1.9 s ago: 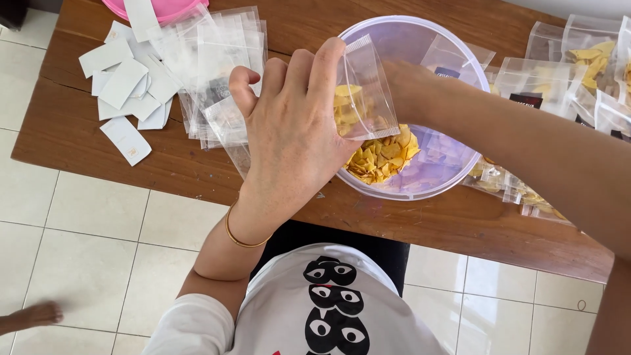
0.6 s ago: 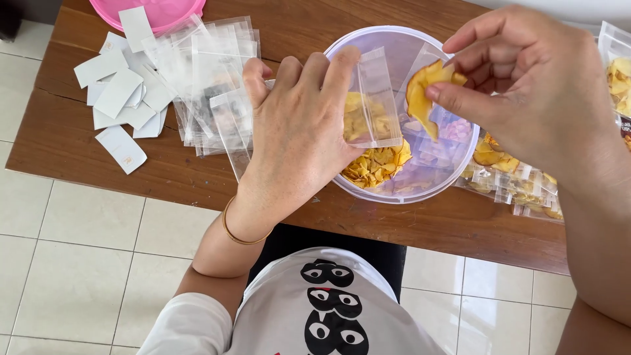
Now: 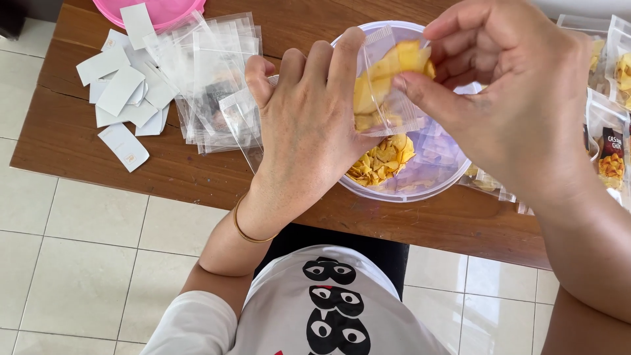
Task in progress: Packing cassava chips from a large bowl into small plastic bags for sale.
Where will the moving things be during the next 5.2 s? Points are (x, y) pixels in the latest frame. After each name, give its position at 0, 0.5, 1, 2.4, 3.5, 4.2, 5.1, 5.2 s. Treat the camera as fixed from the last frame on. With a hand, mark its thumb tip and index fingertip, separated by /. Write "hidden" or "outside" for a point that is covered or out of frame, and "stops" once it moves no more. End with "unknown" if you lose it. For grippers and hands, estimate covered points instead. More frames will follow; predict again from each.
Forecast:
clear zip bag with cassava chips label: (345, 99) (346, 99) (336, 108) (312, 97) (310, 97) (329, 94) (325, 113) (329, 112)
large yellow cassava chip: (399, 67) (373, 87) hidden hidden hidden hidden hidden hidden
oval yellow cassava chip: hidden hidden hidden hidden (400, 107) (395, 77) hidden hidden
left hand: (394, 135)/(353, 39) (390, 125)/(357, 41) (375, 123)/(379, 43) (332, 112)/(335, 40) (344, 118)/(342, 42) (365, 115)/(362, 33) (386, 113)/(356, 46) (407, 128)/(357, 46)
right hand: (396, 71)/(431, 40) (380, 89)/(399, 83) (366, 119)/(356, 108) (347, 112)/(329, 108) (412, 121)/(399, 111) (408, 108)/(404, 51) (396, 127)/(393, 119) (397, 129)/(397, 123)

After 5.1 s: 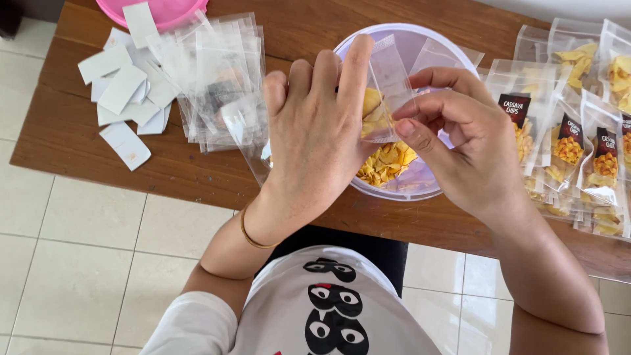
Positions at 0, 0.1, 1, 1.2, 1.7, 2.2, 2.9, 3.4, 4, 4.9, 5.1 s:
clear zip bag with cassava chips label: (330, 110) (334, 110) (398, 176) (400, 176) (398, 178) (398, 179) (394, 174) (394, 175) (397, 173) (382, 180) (368, 178)
left hand: (388, 111)/(362, 44) (410, 125)/(363, 44) (402, 121)/(391, 143) (399, 118)/(385, 144) (395, 118)/(397, 120) (396, 114)/(400, 119) (392, 109)/(391, 135) (389, 106)/(390, 130) (394, 104)/(386, 129) (396, 110)/(401, 120) (402, 112)/(406, 122)
right hand: (400, 123)/(397, 116) (401, 125)/(401, 120) (459, 123)/(454, 123) (449, 112)/(443, 115) (444, 101)/(437, 110) (442, 107)/(440, 115) (436, 110)/(442, 117) (436, 107)/(440, 114) (443, 109)/(437, 110) (440, 141)/(418, 138) (425, 164)/(401, 177)

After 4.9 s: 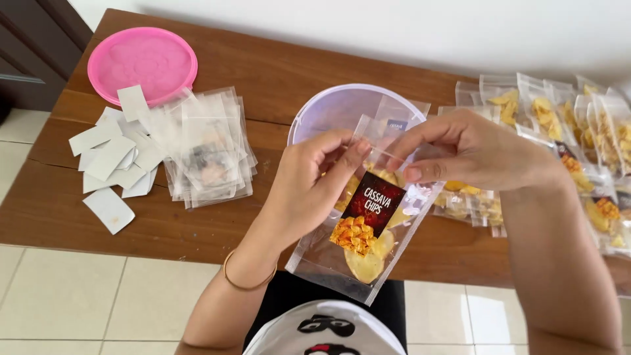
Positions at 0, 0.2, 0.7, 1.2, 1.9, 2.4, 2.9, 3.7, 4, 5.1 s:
clear zip bag with cassava chips label: (363, 212) (349, 211) (303, 163) (301, 168) (299, 165) (304, 171) (318, 152) (318, 150) (311, 144) (371, 194)
left hand: (364, 148)/(371, 158) (369, 149)/(374, 159) (382, 218)/(342, 99) (323, 179)/(314, 116) (320, 170)/(314, 113) (325, 175)/(332, 120) (323, 157)/(328, 103) (329, 159)/(329, 97) (358, 147)/(318, 88) (365, 142)/(345, 167)
right hand: (407, 173)/(388, 174) (397, 192)/(379, 209) (364, 168)/(332, 161) (368, 163)/(335, 167) (320, 199)/(323, 198) (319, 185)/(312, 174) (395, 122)/(395, 114) (378, 130)/(360, 109) (374, 141)/(371, 113) (406, 143)/(403, 155)

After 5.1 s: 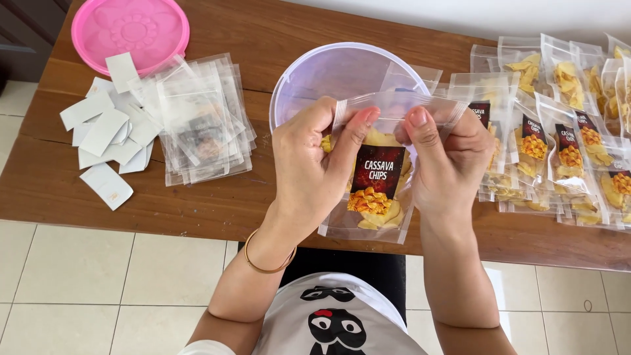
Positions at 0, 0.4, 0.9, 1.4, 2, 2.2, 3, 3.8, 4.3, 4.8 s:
clear zip bag with cassava chips label: (377, 170) (381, 174) (382, 173) (388, 165) (378, 143) (392, 144) (518, 129) (455, 119) (469, 131) (469, 131)
left hand: (372, 112)/(349, 140) (396, 129)/(382, 125) (370, 110)/(333, 156) (375, 99)/(343, 148) (350, 79)/(330, 131) (370, 81)/(368, 108) (525, 155)/(537, 118) (478, 158)/(462, 118) (471, 258)/(497, 241) (166, 159)/(142, 150)
right hand: (417, 113)/(414, 126) (405, 123)/(405, 127) (447, 111)/(404, 120) (459, 109)/(414, 114) (432, 133)/(422, 156) (444, 134)/(434, 155) (564, 124)/(547, 133) (492, 111)/(516, 92) (561, 156)/(557, 162) (215, 199)/(206, 196)

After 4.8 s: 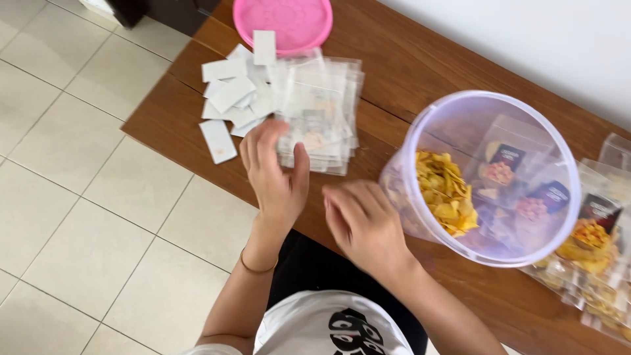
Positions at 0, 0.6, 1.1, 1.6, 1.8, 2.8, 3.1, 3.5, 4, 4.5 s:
clear zip bag with cassava chips label: (315, 113) (315, 113) (309, 109) (348, 67) (308, 92) (537, 346) (544, 214) (532, 190) (524, 174) (534, 165)
left hand: (300, 148)/(289, 134) (291, 152)/(295, 127) (332, 166)/(295, 127) (328, 169)/(304, 124) (307, 153)/(290, 121) (518, 331)/(489, 313) outside (597, 334)/(567, 279) (589, 313)/(552, 259) (624, 310)/(570, 259)
right hand: (330, 201)/(324, 196) (351, 116)/(358, 100) (345, 111)/(343, 100) (371, 99)/(381, 59) (352, 120)/(371, 83) outside outside (540, 310)/(577, 264) (538, 298)/(570, 257) (559, 300)/(563, 253)

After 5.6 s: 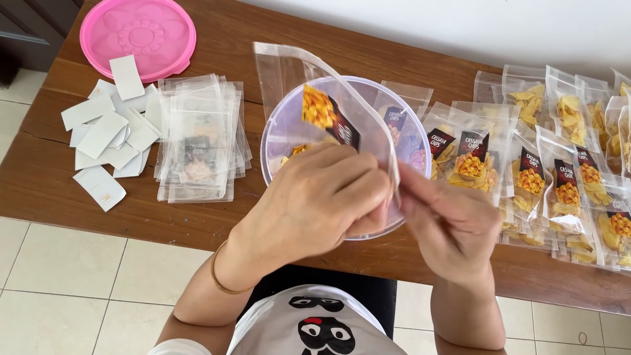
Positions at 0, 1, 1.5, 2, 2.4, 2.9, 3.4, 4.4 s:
clear zip bag with cassava chips label: (335, 123) (334, 130) (332, 187) (318, 166) (310, 169) (213, 202) (269, 195) (288, 156)
left hand: (371, 183)/(363, 207) (406, 193)/(375, 225) (382, 214)/(403, 157) (352, 167)/(369, 130) (359, 147)/(389, 143) (279, 190)/(270, 167) (295, 211)/(292, 162) (335, 170)/(315, 117)
right hand: (393, 209)/(404, 163) (391, 153)/(386, 158) (366, 206)/(367, 203) (354, 176)/(405, 163) (337, 204)/(325, 145) (359, 139)/(348, 135) (364, 184)/(344, 169) (361, 150)/(353, 134)

